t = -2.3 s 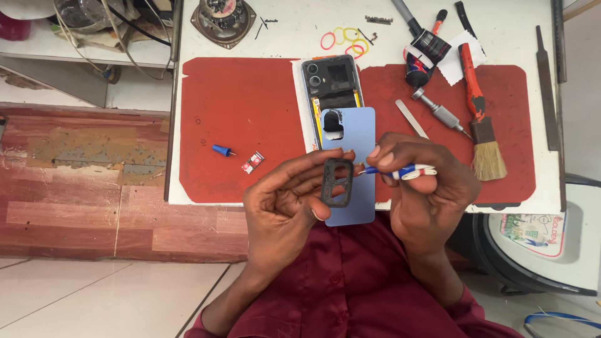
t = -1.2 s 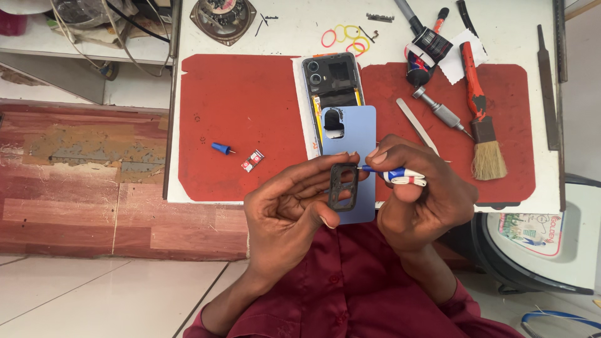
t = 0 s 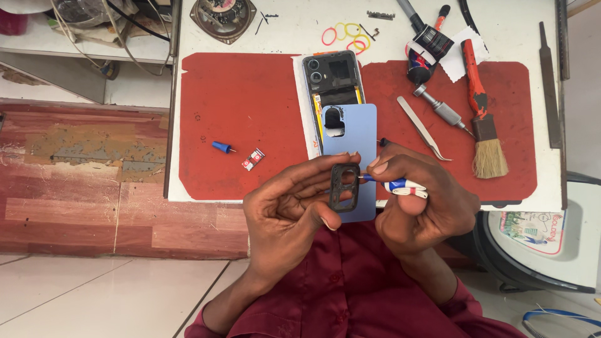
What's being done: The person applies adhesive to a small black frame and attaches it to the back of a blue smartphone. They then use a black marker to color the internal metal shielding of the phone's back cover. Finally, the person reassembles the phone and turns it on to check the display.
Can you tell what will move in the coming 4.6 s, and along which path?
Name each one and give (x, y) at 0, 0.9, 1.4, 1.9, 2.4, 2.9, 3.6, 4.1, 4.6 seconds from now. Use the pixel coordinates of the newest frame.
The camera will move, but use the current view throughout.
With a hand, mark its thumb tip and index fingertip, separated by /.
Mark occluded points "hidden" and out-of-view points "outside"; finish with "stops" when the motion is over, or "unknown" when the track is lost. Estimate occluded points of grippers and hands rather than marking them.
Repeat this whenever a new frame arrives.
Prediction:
blue and white glue tube: (399, 186) (398, 191) (397, 195) (398, 201) (394, 207) (394, 212) (396, 207) (399, 208) (397, 218)
right hand: (413, 197)/(389, 164) (407, 202)/(385, 168) (409, 206)/(387, 173) (408, 212)/(386, 180) (402, 217)/(383, 182) (403, 223)/(383, 186) (406, 218)/(386, 183) (407, 218)/(390, 181) (407, 219)/(391, 194)

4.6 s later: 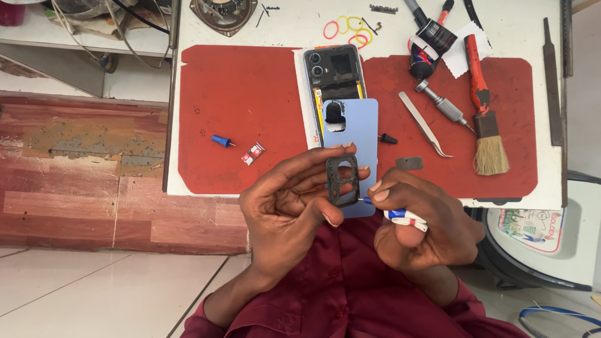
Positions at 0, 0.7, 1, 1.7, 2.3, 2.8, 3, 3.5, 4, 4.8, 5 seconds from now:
small black camera frame: (343, 180) (345, 184) (345, 183) (348, 187) (349, 187) (349, 188) (349, 189) (348, 189) (351, 189) (349, 197) (349, 197)
blue and white glue tube: (399, 215) (396, 219) (399, 218) (396, 228) (396, 230) (400, 231) (404, 229) (403, 226) (399, 231) (402, 238) (402, 243)
left hand: (337, 196)/(327, 147) (339, 196)/(330, 150) (340, 196)/(331, 149) (340, 200)/(332, 158) (343, 201)/(333, 159) (341, 200)/(334, 160) (341, 200)/(333, 160) (342, 200)/(332, 158) (342, 199)/(333, 159) (343, 212)/(330, 176) (346, 216)/(330, 177)
right hand: (409, 216)/(393, 191) (397, 204)/(386, 191) (408, 214)/(390, 190) (408, 242)/(386, 201) (404, 238)/(383, 204) (395, 222)/(389, 203) (415, 241)/(395, 203) (409, 222)/(397, 197) (399, 220)/(391, 203) (414, 250)/(396, 207) (416, 263)/(396, 213)

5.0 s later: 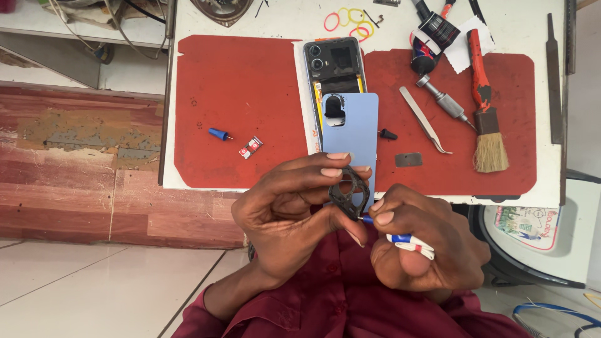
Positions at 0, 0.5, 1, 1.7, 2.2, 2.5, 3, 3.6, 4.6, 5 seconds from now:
small black camera frame: (349, 193) (350, 194) (349, 195) (318, 157) (334, 180) (342, 192) (335, 196) (339, 202) stops
blue and white glue tube: (404, 240) (406, 236) (423, 244) (425, 148) (414, 202) (419, 218) (396, 228) (396, 233) (397, 234) (397, 238)
left hand: (347, 213)/(331, 173) (346, 212)/(331, 176) (348, 217)/(331, 180) (325, 179)/(296, 147) (344, 200)/(310, 173) (349, 206)/(319, 193) (342, 206)/(313, 201) (333, 209)/(327, 210) stops
right hand: (418, 260)/(397, 210) (419, 255)/(402, 209) (398, 224)/(412, 210) (427, 157)/(420, 135) (433, 222)/(401, 174) (426, 243)/(407, 190) (406, 248)/(379, 194) (407, 251)/(379, 201) (413, 257)/(383, 203) (412, 257)/(385, 205)

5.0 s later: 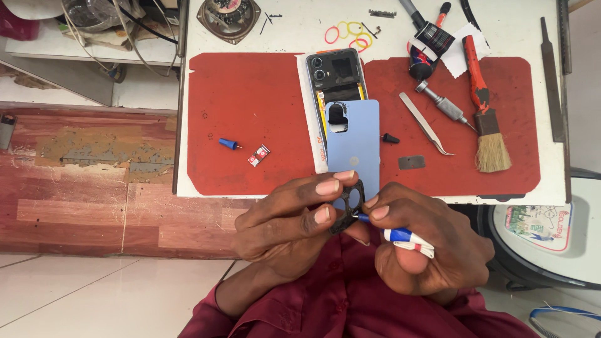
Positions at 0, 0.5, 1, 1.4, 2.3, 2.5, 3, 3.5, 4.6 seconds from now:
small black camera frame: (348, 207) (355, 207) (359, 209) (364, 209) (362, 210) (362, 208) (361, 208) (352, 208) (338, 203)
blue and white glue tube: (403, 238) (404, 242) (402, 252) (406, 250) (406, 242) (401, 249) (400, 253) (413, 247) (432, 246)
left hand: (337, 214)/(332, 214) (346, 212)/(335, 207) (350, 212)/(343, 203) (352, 220)/(350, 206) (352, 219)/(350, 205) (352, 218)/(348, 203) (353, 217)/(346, 201) (341, 209)/(325, 201) (342, 218)/(313, 196)
right hand: (417, 255)/(390, 207) (384, 226)/(388, 206) (418, 260)/(389, 218) (429, 265)/(393, 212) (424, 262)/(392, 207) (415, 258)/(387, 210) (415, 253)/(389, 215) (428, 257)/(401, 219) (411, 240)/(433, 219)

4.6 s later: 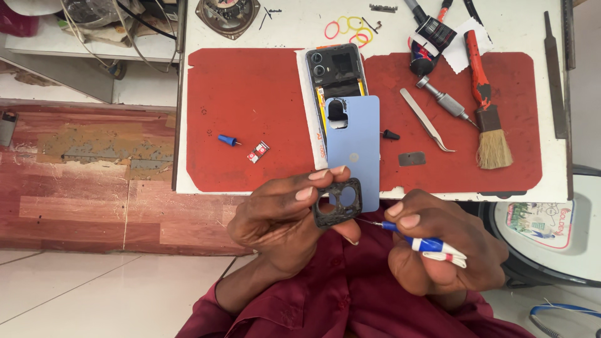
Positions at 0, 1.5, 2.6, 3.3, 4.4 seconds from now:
small black camera frame: (338, 203) (203, 164) (299, 182) (299, 176) (290, 175)
blue and white glue tube: (432, 246) (129, 129) (252, 147) (260, 137) (259, 142)
blue glue cap with pin: (227, 140) hidden (312, 156) (298, 153) (285, 156)
left hand: (342, 218)/(312, 196) (200, 172)/(152, 109) (299, 205)/(278, 121) (299, 193)/(277, 117) (288, 193)/(270, 128)
right hand: (411, 240)/(433, 219) (230, 141)/(215, 123) (332, 157)/(341, 139) (316, 157)/(325, 139) (303, 163)/(305, 143)

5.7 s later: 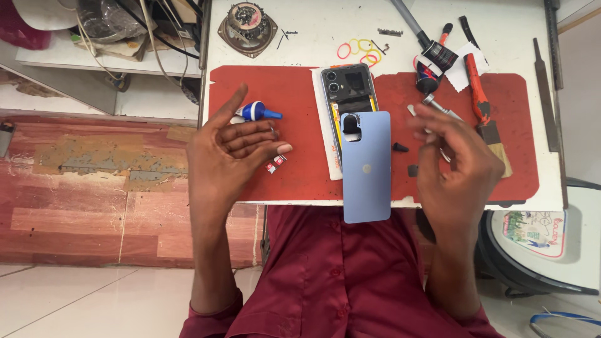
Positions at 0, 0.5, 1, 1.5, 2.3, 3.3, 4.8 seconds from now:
small black camera frame: (275, 134) (312, 171) (325, 157) (347, 148) (340, 143) (343, 142) (356, 173)
blue and white glue tube: (254, 113) (262, 93) stops
blue glue cap with pin: (273, 115) (282, 91) stops
blue phone back cover: (366, 167) (365, 166) (358, 172) (355, 179) (346, 178) (344, 186) (371, 192)
left hand: (283, 145)/(243, 86) (308, 188)/(312, 133) (329, 176)/(306, 122) (354, 160)/(344, 113) (358, 153)/(330, 109) (344, 158)/(315, 103) (339, 186)/(337, 161)
right hand: (435, 140)/(421, 122) (374, 179)/(401, 146) (378, 183)/(384, 161) (379, 184)/(379, 159) (360, 197)/(370, 171) (367, 200)/(374, 174) (378, 178)/(389, 162)

